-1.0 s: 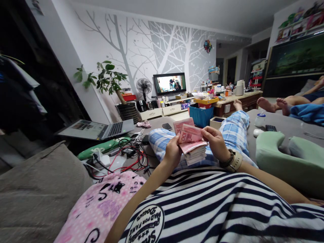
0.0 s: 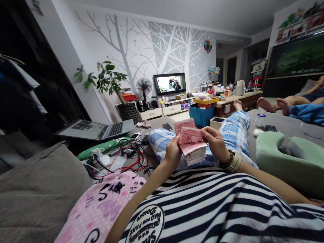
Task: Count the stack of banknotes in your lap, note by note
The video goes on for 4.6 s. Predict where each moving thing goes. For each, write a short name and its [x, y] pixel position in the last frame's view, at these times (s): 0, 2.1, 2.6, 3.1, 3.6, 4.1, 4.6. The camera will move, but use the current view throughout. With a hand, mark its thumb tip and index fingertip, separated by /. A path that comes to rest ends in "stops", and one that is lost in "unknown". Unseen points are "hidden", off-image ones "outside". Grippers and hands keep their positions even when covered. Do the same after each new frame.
left hand: [181, 133]/[184, 137] [181, 134]/[182, 137] [183, 135]/[185, 139] [184, 136]/[185, 138] [188, 138]/[189, 137] [182, 134]/[185, 140] [182, 132]/[185, 139]

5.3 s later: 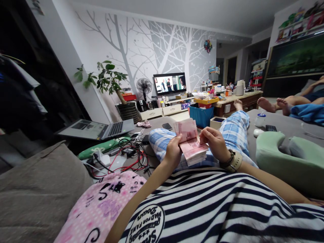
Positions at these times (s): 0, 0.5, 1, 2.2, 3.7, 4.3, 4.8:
left hand: [184, 134]/[187, 136] [189, 138]/[191, 137] [183, 136]/[186, 138] unknown

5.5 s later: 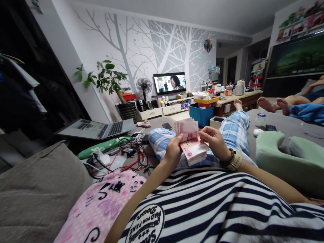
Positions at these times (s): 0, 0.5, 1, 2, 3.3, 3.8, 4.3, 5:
left hand: [185, 134]/[188, 134] [186, 135]/[188, 136] [182, 136]/[181, 138] [184, 133]/[185, 138] [187, 136]/[189, 135] [181, 134]/[183, 137] unknown

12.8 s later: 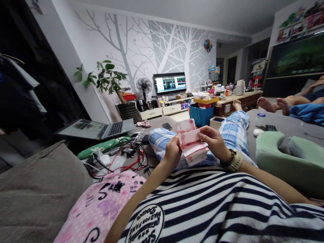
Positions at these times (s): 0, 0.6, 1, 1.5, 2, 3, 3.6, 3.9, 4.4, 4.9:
stack of pink banknotes: [192, 143] [193, 144] [193, 145] [196, 147] [196, 147] [195, 147] [190, 148] [190, 150] [190, 151] [194, 141]
left hand: [181, 135]/[183, 139] [182, 133]/[185, 134] [184, 134]/[189, 135] [190, 138]/[193, 138] [190, 137]/[193, 138] unknown
right hand: [197, 133]/[199, 136] [198, 133]/[199, 137] [199, 130]/[203, 133] [200, 128]/[202, 134] [201, 127]/[199, 133] [201, 128]/[201, 136] [202, 133]/[196, 138] [197, 143]/[188, 138] [191, 150]/[184, 141] [197, 139]/[193, 136]

